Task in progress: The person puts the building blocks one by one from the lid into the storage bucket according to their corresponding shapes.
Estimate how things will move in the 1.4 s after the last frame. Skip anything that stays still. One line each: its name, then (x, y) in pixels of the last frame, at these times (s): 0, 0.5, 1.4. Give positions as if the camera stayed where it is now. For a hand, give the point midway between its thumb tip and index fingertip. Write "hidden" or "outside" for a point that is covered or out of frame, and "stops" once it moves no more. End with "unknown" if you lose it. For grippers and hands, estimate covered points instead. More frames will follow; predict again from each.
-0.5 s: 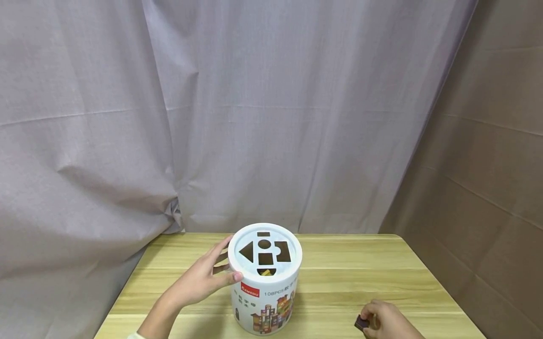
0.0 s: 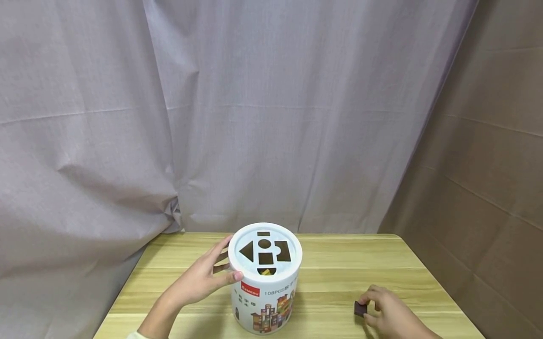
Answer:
dark brown cube block: (361, 308) (354, 282) (314, 250)
right hand: (367, 311) (363, 284) (326, 250)

